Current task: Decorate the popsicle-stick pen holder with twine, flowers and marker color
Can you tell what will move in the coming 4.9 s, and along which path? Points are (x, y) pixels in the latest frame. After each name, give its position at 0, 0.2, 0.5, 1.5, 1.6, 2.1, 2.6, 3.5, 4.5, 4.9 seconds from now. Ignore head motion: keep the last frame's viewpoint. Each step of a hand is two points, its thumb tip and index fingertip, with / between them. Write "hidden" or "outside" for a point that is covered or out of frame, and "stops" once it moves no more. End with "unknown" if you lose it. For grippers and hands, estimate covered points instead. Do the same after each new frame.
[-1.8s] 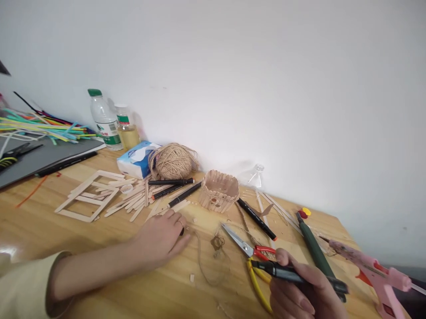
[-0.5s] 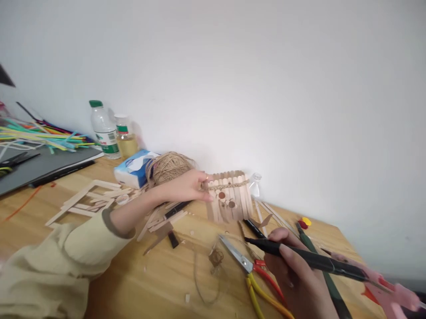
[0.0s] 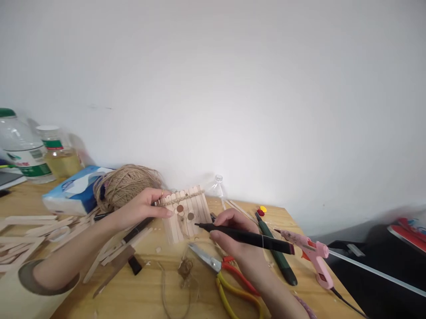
popsicle-stick pen holder: (186, 214) (191, 219) (189, 229) (186, 227) (186, 227) (186, 227) (186, 228) (186, 227) (187, 225) (189, 220)
black marker pen: (246, 238) (254, 232) (260, 244) (240, 258) (241, 258) (241, 259) (237, 256) stops
left hand: (176, 213)/(178, 211) (179, 219)/(183, 215) (179, 230)/(180, 226) (177, 225)/(177, 225) (176, 226)/(177, 225) (177, 225)/(179, 224) (177, 226)/(179, 225) (178, 225)/(175, 225) (178, 225)/(178, 224) (182, 226)/(170, 236)
right hand: (211, 230)/(218, 231) (212, 222)/(218, 225) (218, 221)/(222, 226) (211, 238)/(216, 244) (211, 239)/(217, 244) (213, 238)/(217, 246) (212, 236)/(216, 243) (211, 236)/(215, 244) (215, 235)/(216, 241) (216, 235)/(217, 242)

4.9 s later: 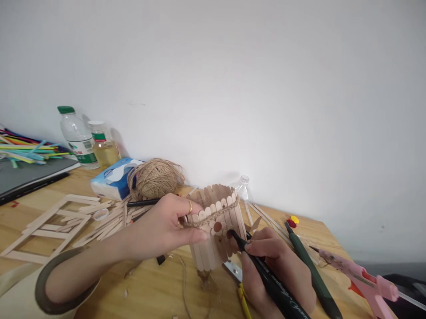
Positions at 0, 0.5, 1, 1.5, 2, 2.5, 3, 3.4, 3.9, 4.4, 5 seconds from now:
left hand: (209, 232)/(195, 240) (209, 232)/(191, 239) (206, 230)/(191, 239) (206, 231)/(185, 238) (206, 231)/(189, 238) (207, 230)/(191, 238) (207, 230)/(195, 238) (207, 228)/(192, 236) (207, 229)/(192, 238) (207, 230)/(196, 237) (206, 229)/(197, 237)
right hand: (246, 250)/(250, 260) (245, 250)/(249, 259) (246, 250)/(248, 260) (243, 252)/(246, 261) (243, 252)/(247, 260) (243, 255)/(246, 264) (244, 255)/(247, 265) (246, 258)/(248, 268) (247, 258)/(251, 268) (250, 256)/(252, 263) (249, 254)/(252, 261)

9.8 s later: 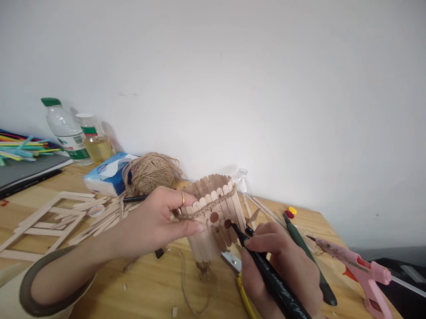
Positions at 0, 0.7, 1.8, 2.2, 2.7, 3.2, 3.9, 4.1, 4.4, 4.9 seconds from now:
popsicle-stick pen holder: (213, 217) (213, 218) (213, 219) (213, 218) (213, 219) (213, 220) (213, 220) (213, 220) (213, 221) (214, 231)
black marker pen: (272, 279) (269, 279) (267, 277) (267, 276) (266, 278) (266, 279) (267, 279) (272, 278) (275, 279) (320, 244)
left hand: (203, 223)/(190, 231) (204, 222)/(193, 230) (204, 223)/(189, 232) (204, 223)/(195, 231) (204, 223)/(192, 232) (204, 222)/(193, 231) (205, 225)/(194, 232) (204, 224)/(192, 231) (205, 224)/(193, 231) (202, 223)/(206, 219)
right hand: (244, 244)/(247, 255) (242, 245)/(245, 255) (243, 244)/(246, 256) (243, 245)/(246, 258) (242, 247)/(244, 257) (241, 247)/(243, 258) (242, 245)/(247, 257) (245, 245)/(250, 258) (248, 245)/(253, 256) (264, 221)/(267, 220)

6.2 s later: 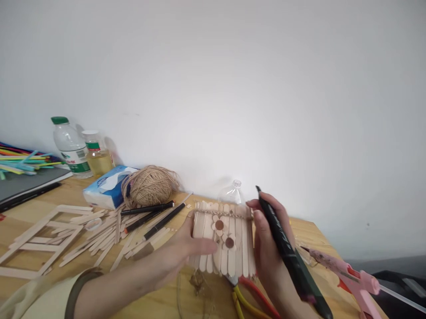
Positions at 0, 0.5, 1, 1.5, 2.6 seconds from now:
popsicle-stick pen holder: (223, 239) (212, 226) (212, 230) stops
black marker pen: (285, 246) (298, 249) (289, 258) (281, 258) (277, 259)
left hand: (221, 241)/(213, 208) (209, 225)/(191, 198) (208, 223)/(196, 198) (209, 224)/(196, 199) (212, 224)/(195, 198)
right hand: (261, 211)/(260, 198) (244, 228)/(248, 227) (242, 227)/(247, 236) (236, 228)/(247, 243) (235, 230)/(246, 244)

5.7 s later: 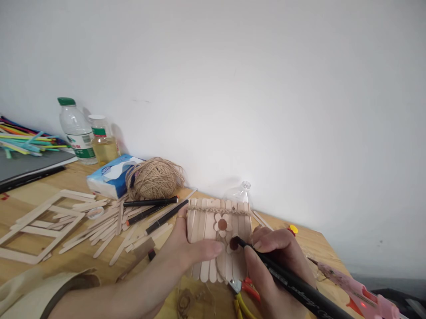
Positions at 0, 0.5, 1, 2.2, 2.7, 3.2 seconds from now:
right hand: (251, 241)/(263, 256) (252, 241)/(263, 255) (250, 245)/(259, 261) (248, 245)/(261, 264) stops

